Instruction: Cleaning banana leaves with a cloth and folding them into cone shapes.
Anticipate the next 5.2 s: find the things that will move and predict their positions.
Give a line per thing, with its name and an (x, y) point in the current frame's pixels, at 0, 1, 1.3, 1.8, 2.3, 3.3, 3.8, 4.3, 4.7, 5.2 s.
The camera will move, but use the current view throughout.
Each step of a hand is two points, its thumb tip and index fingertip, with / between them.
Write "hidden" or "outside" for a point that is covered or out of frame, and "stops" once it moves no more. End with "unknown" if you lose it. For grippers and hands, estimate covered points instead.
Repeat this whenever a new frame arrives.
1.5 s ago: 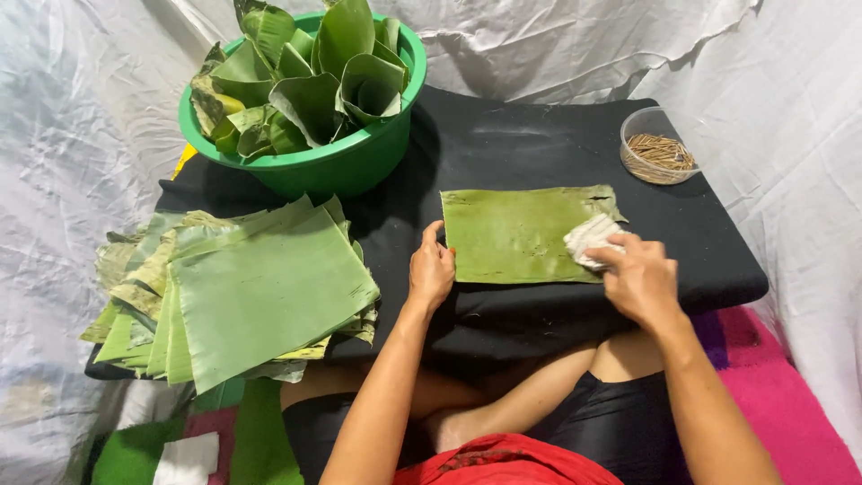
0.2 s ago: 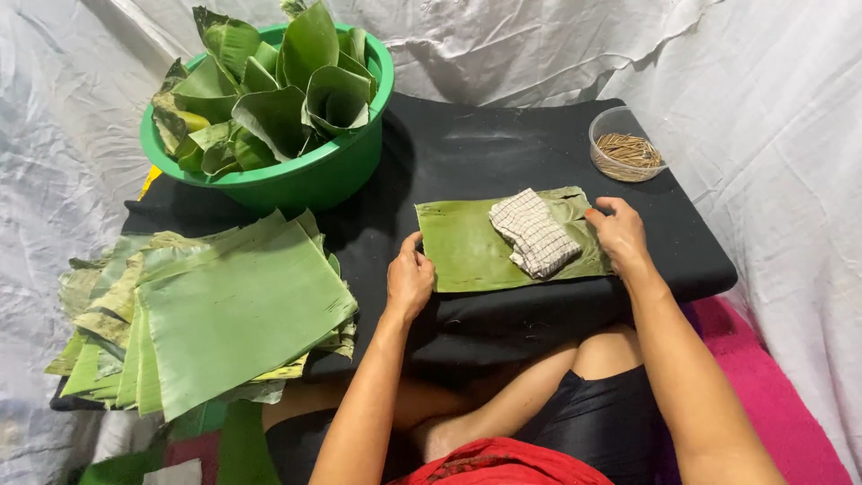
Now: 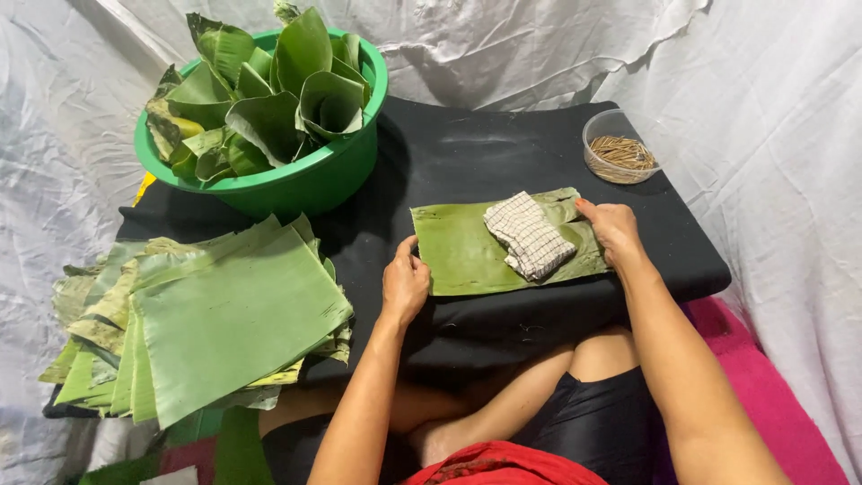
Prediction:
white checked cloth: (529, 236) (536, 227) (515, 230) (511, 224) (457, 237) (471, 224) (463, 233) (535, 237) (443, 232) (535, 234)
left hand: (422, 268)/(416, 239) (557, 264)/(557, 234) (523, 251)/(524, 245) (512, 238)/(530, 229) (455, 251)/(471, 246) (471, 239)/(484, 234) (460, 252)/(473, 246) (536, 258)/(549, 249) (441, 248)/(454, 240) (537, 254)/(547, 242)
right hand: (574, 206)/(583, 218) (591, 208)/(591, 221) stops

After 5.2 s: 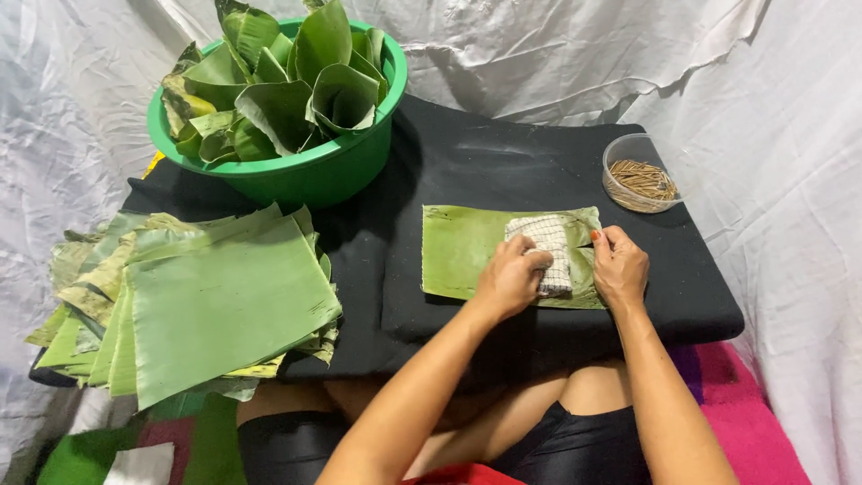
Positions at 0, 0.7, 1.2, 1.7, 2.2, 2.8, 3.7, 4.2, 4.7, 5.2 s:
banana leaf piece with a frayed end: (504, 253) (495, 253) (508, 250) (507, 253) (529, 245) (515, 264) stops
white checked cloth: (540, 252) (525, 254) (561, 240) (622, 275) (622, 275) (631, 236) (458, 241) (499, 240) (558, 242) (507, 249)
left hand: (539, 273)/(550, 262) (428, 263)/(421, 239) (427, 267)/(429, 239) (418, 260)/(419, 232) (414, 245)/(418, 240) (426, 257)/(429, 238) stops
right hand: (597, 232)/(592, 242) (570, 243)/(582, 222) (568, 272)/(545, 254) (578, 261)/(597, 237) (613, 222)/(612, 200) (650, 259)/(631, 234) (458, 269)/(448, 250) (499, 264)/(486, 249) (552, 269)/(543, 248) (502, 273)/(490, 254)

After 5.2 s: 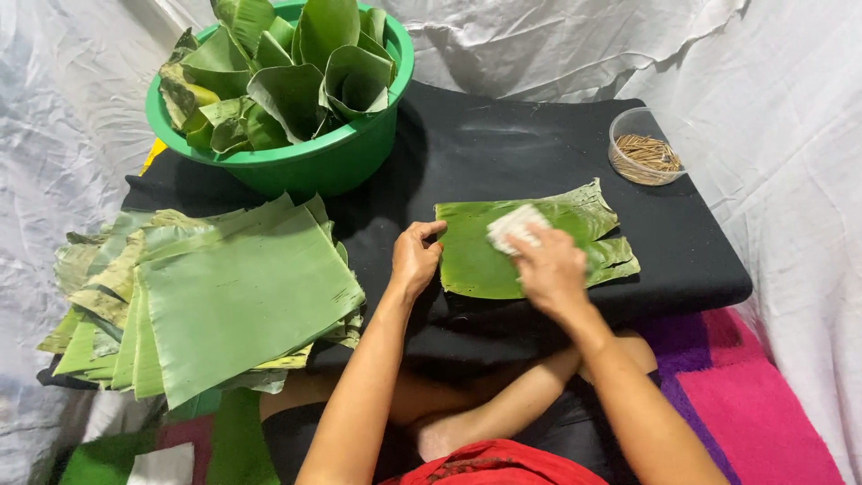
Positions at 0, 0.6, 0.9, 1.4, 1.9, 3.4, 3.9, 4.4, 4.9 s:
white checked cloth: (521, 232) (564, 246) (564, 246) (562, 237) (543, 224) (519, 227) (530, 229) (482, 230) (536, 238)
left hand: (441, 247)/(446, 226) (441, 247)/(446, 226) (440, 248)/(445, 225) (591, 279)/(585, 236) (554, 260)/(568, 236) (512, 259)/(539, 241) (529, 263)/(556, 242) (486, 269)/(503, 241) (501, 256)/(496, 225)
right hand: (518, 256)/(503, 238) (599, 216)/(606, 191) (606, 217)/(601, 197) (614, 214)/(601, 196) stops

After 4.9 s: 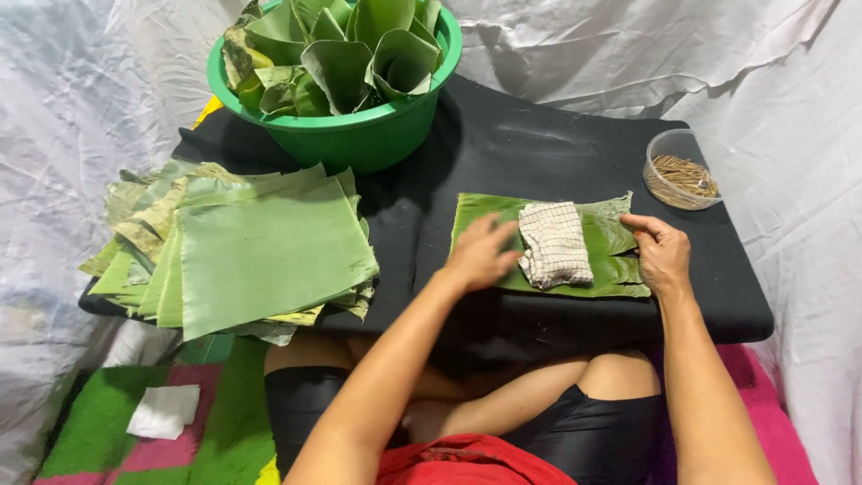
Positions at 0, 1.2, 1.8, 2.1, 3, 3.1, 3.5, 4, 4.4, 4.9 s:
banana leaf piece with a frayed end: (547, 245) (533, 244) (550, 212) (542, 238) (538, 245) (536, 245) (542, 230) (547, 258) (521, 265) (513, 261)
white checked cloth: (555, 244) (665, 244) stops
left hand: (518, 256)/(518, 225) (445, 233)/(430, 200) (442, 217)/(446, 206) (446, 229)/(459, 229) (449, 238)/(440, 194) (447, 239)/(440, 194) (446, 234)/(440, 189) (437, 227)/(479, 218) (471, 250)/(481, 236) (460, 237)/(477, 218)
right hand: (639, 235)/(623, 216) (646, 262)/(654, 244) (650, 206)/(650, 183) (671, 252)/(636, 245) (516, 276)/(516, 241) (532, 272)/(530, 239) (623, 234)/(668, 215) (627, 239)/(624, 226) (582, 214)/(583, 200) (610, 195)/(620, 178)

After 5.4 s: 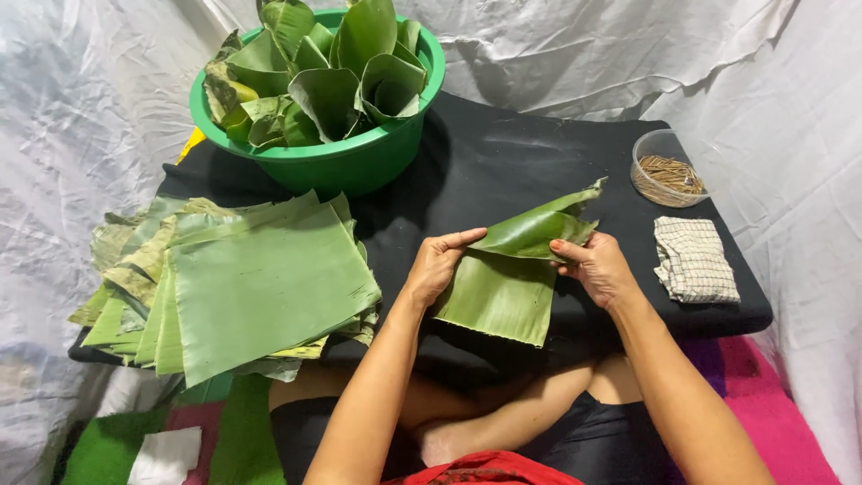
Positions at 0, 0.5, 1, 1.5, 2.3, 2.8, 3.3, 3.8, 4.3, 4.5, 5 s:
banana leaf piece with a frayed end: (516, 264) (529, 269) (527, 266) (528, 268) (530, 268) (542, 262) (534, 257) (544, 261) (549, 264) (554, 261) (539, 270)
left hand: (470, 251)/(489, 231) (485, 263)/(489, 225) (480, 249)/(481, 238) (487, 258)/(495, 235) (486, 262)/(495, 239) (482, 258)/(496, 238) (484, 256)/(482, 225) (483, 266)/(497, 245) (486, 258)/(491, 240) (484, 260)/(490, 236) (483, 265)/(493, 242)
right hand: (553, 244)/(557, 237) (560, 231)/(573, 225) (551, 249)/(561, 236) (555, 246)/(562, 237) (556, 259)/(567, 242) (586, 235)/(583, 220) (653, 232)/(592, 213) (572, 254)/(589, 229) (603, 225)/(580, 207) (632, 227)/(575, 217) (593, 268)/(587, 242)

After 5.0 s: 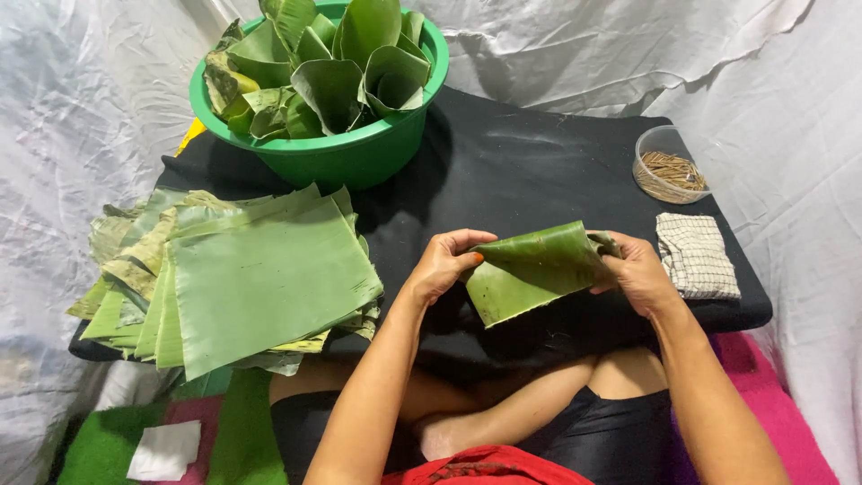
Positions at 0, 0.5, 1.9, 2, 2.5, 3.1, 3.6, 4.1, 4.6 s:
banana leaf piece with a frayed end: (539, 263) (546, 264) (522, 208) (524, 206) (535, 192) (505, 199) (511, 199) (531, 213) (573, 212)
left hand: (482, 258)/(493, 234) (494, 260)/(500, 242) (484, 247)/(488, 208) (486, 252)/(492, 212) (497, 254)/(502, 211) (492, 243)/(469, 216) (510, 244)/(463, 181) (535, 238)/(507, 210) (585, 237)/(581, 204)
right hand: (592, 260)/(586, 235) (604, 243)/(591, 213) (541, 229)/(552, 213) (539, 227)/(550, 212) (540, 220)/(554, 200) (509, 241)/(529, 207) (530, 244)/(542, 207) (548, 270)/(560, 228) (586, 267)/(599, 227)

